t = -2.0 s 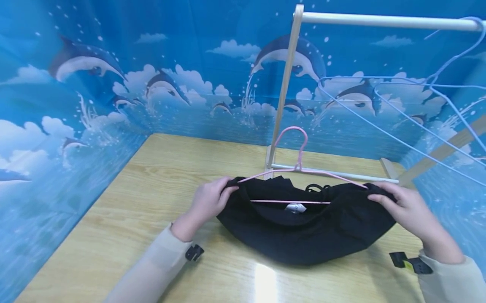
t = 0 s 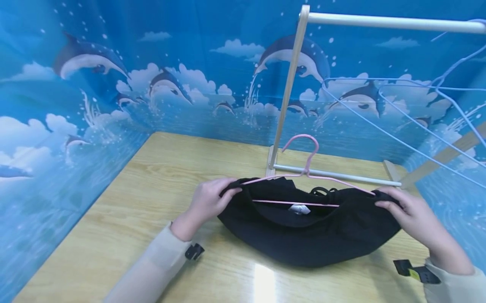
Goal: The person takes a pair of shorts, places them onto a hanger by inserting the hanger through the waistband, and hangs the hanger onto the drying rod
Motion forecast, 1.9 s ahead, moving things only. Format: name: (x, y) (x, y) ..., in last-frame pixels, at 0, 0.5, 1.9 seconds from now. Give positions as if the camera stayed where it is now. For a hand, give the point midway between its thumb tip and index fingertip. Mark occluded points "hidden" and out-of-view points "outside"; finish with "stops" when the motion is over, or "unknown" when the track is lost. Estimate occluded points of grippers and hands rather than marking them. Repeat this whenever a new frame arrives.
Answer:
black shorts: (308, 234) (310, 235) (321, 230)
pink hanger: (306, 174) (308, 175) (326, 168)
right hand: (375, 195) (380, 195) (399, 195)

